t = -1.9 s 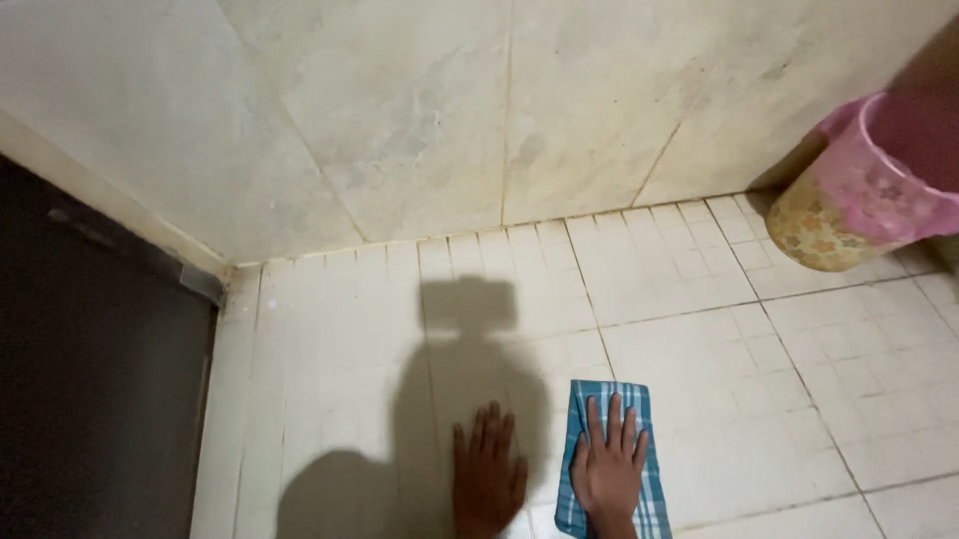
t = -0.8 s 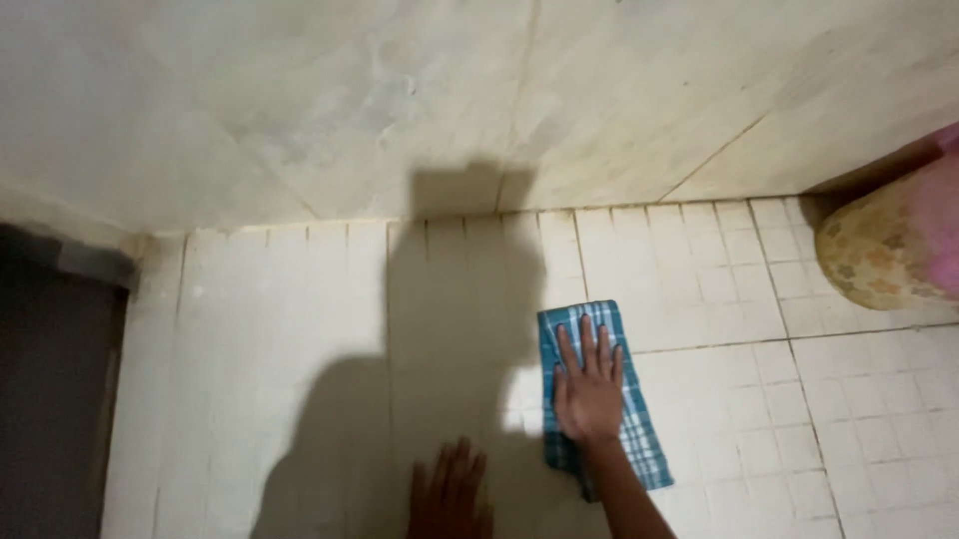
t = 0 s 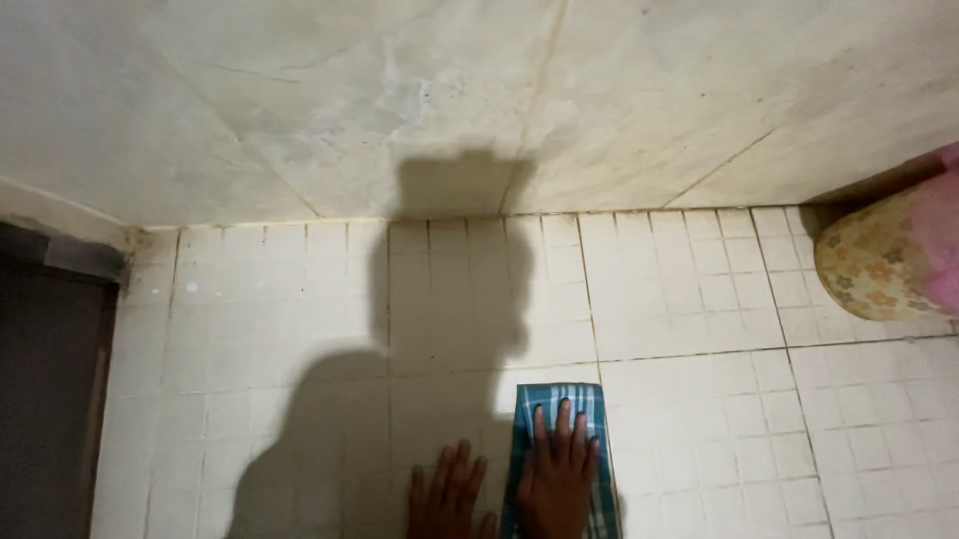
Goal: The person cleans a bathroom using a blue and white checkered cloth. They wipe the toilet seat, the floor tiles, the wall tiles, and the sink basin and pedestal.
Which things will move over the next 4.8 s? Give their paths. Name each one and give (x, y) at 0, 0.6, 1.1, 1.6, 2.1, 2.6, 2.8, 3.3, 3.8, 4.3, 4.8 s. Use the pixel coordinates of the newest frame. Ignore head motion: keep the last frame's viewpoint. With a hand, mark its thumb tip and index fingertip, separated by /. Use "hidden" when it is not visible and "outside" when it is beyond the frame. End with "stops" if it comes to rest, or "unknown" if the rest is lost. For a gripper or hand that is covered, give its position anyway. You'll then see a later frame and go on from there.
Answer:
blue and white checkered cloth: (562, 461) (568, 443) (553, 442) (531, 488) (565, 454) (575, 374) (691, 422) (819, 366) outside outside outside
left hand: (498, 514)/(481, 459) (491, 505)/(483, 443) (485, 488)/(476, 434) (477, 481)/(475, 434) (481, 418)/(494, 384) (553, 284)/(596, 226) (651, 198)/(728, 87) unknown
right hand: (533, 447)/(546, 406) (538, 405)/(553, 365) (523, 411)/(536, 370) (503, 490)/(521, 469) (554, 455)/(581, 450) (659, 394)/(712, 392) (843, 453)/(914, 449) outside unknown

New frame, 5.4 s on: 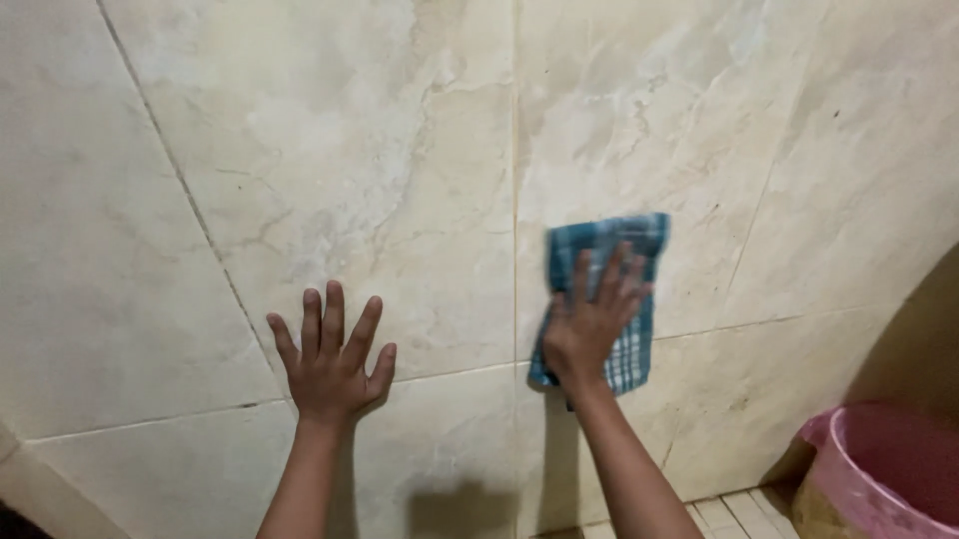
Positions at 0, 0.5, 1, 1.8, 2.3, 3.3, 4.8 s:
blue and white checkered cloth: (599, 304) (581, 306) (559, 307) (532, 309) (535, 311) (548, 310) (540, 337)
right hand: (554, 294)/(577, 250) (535, 305)/(548, 263) (523, 319)/(514, 279) (491, 317)/(492, 275) (492, 316)/(501, 273) (502, 314)/(504, 272) (505, 349)/(482, 318)

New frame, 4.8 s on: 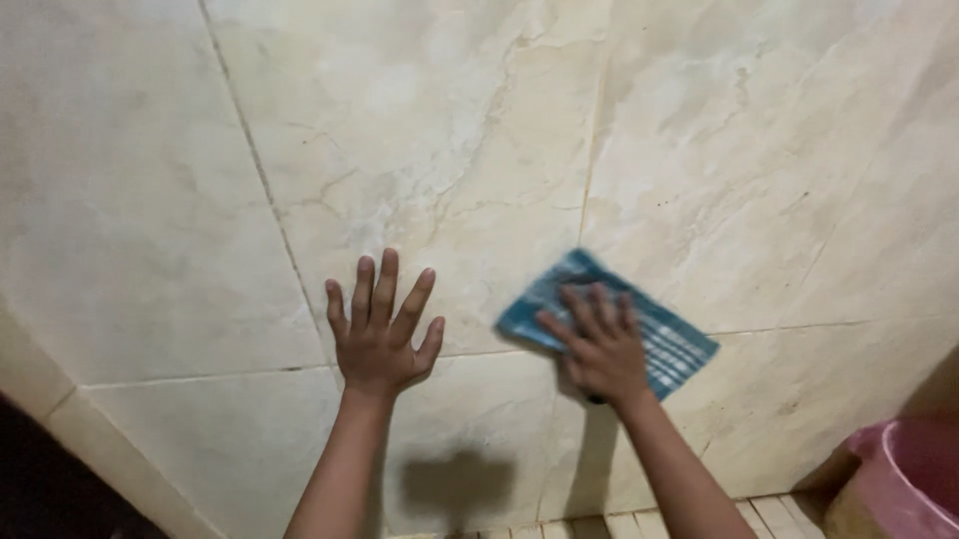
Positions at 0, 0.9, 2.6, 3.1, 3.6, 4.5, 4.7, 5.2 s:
blue and white checkered cloth: (607, 325) (567, 313) (453, 313) (587, 324) (784, 340) outside outside outside
left hand: (438, 312)/(430, 267) (506, 310)/(505, 270) (450, 300)/(442, 270) unknown
right hand: (566, 336)/(547, 301) (530, 347)/(525, 294) (625, 280)/(661, 227) (947, 263)/outside outside outside outside outside

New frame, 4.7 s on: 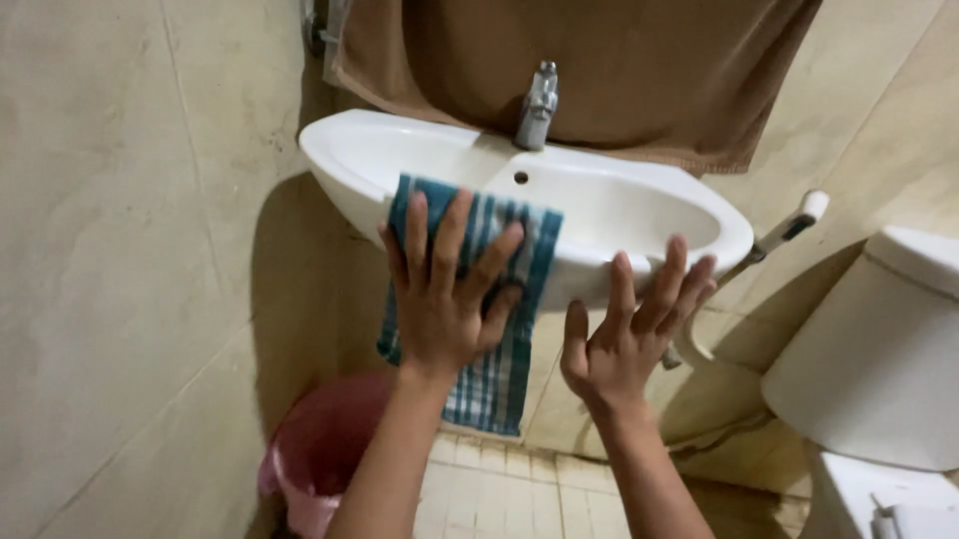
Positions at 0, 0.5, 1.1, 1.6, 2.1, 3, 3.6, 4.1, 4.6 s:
blue and white checkered cloth: (468, 299) (481, 317) (439, 317) (472, 313) (527, 338) (520, 321) (497, 331) (553, 322) (662, 395)
left hand: (521, 290)/(513, 236) (527, 305)/(512, 252) (483, 314)/(487, 277) (499, 315)/(523, 287) (540, 330)/(547, 291) (534, 341)/(508, 275) (490, 297)/(491, 261) (553, 305)/(586, 281) (712, 442)/(718, 394)
right hand: (578, 303)/(615, 257) (585, 311)/(630, 288) (577, 296)/(651, 269) (583, 291)/(631, 255) (617, 317)/(675, 287) (648, 313)/(730, 292) (648, 324)/(732, 308) (525, 373)/(645, 372) (592, 392)/(698, 449)

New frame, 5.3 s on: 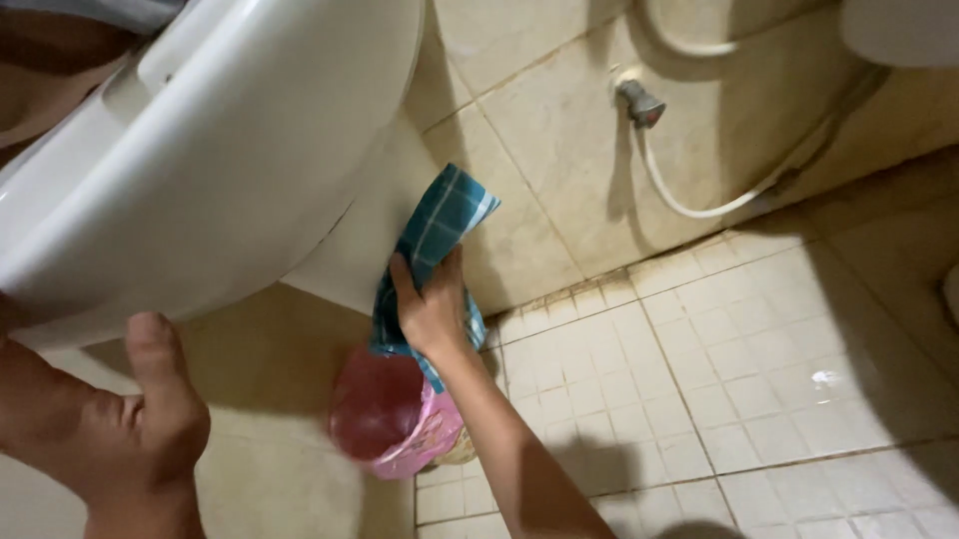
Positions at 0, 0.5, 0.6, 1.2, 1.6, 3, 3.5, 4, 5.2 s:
blue and white checkered cloth: (435, 262) (458, 265) (442, 279) (439, 282) (436, 277) (434, 287) (433, 302) (424, 274) (434, 279)
left hand: (156, 334)/(41, 294) (274, 337)/(223, 281) (317, 343)/(291, 275) (348, 327)/(355, 271) (379, 339)/(364, 283) (307, 350)/(280, 294) (411, 321)/(372, 265) (407, 336)/(381, 280) (390, 347)/(362, 285)
right hand: (398, 261)/(413, 250) (421, 277)/(485, 236) (401, 286)/(462, 244) (407, 279)/(456, 245) (407, 269)/(456, 239) (393, 297)/(420, 245) (401, 299)/(415, 258) (405, 275)/(422, 238) (404, 266)/(418, 230)

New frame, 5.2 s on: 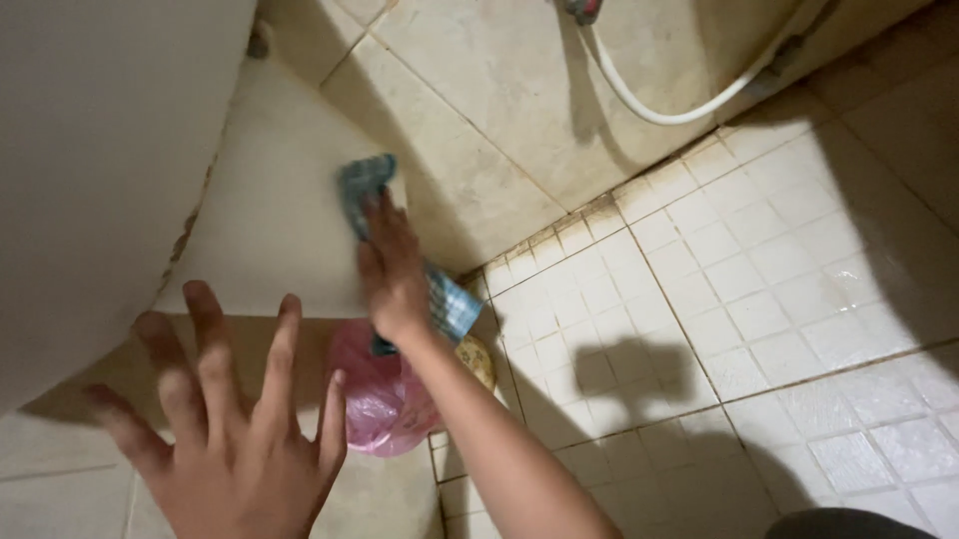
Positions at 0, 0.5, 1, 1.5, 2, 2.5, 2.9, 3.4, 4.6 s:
blue and white checkered cloth: (397, 255) (410, 258) (395, 234) (400, 226) (374, 229) (385, 250) (390, 245) (375, 239) (376, 242)
left hand: (335, 372)/(279, 298) (333, 373)/(266, 294) (341, 365)/(282, 292) (350, 366)/(305, 298) (352, 366)/(310, 294) (346, 367)/(301, 291) (346, 364)/(296, 287) (341, 366)/(296, 287) (326, 374)/(268, 295)
right hand: (356, 245)/(364, 196) (377, 250)/(385, 205) (376, 236)/(385, 190) (383, 221)/(391, 174) (329, 256)/(354, 183) (341, 260)/(365, 201) (367, 243)/(381, 193) (348, 241)/(351, 189) (333, 250)/(324, 195)

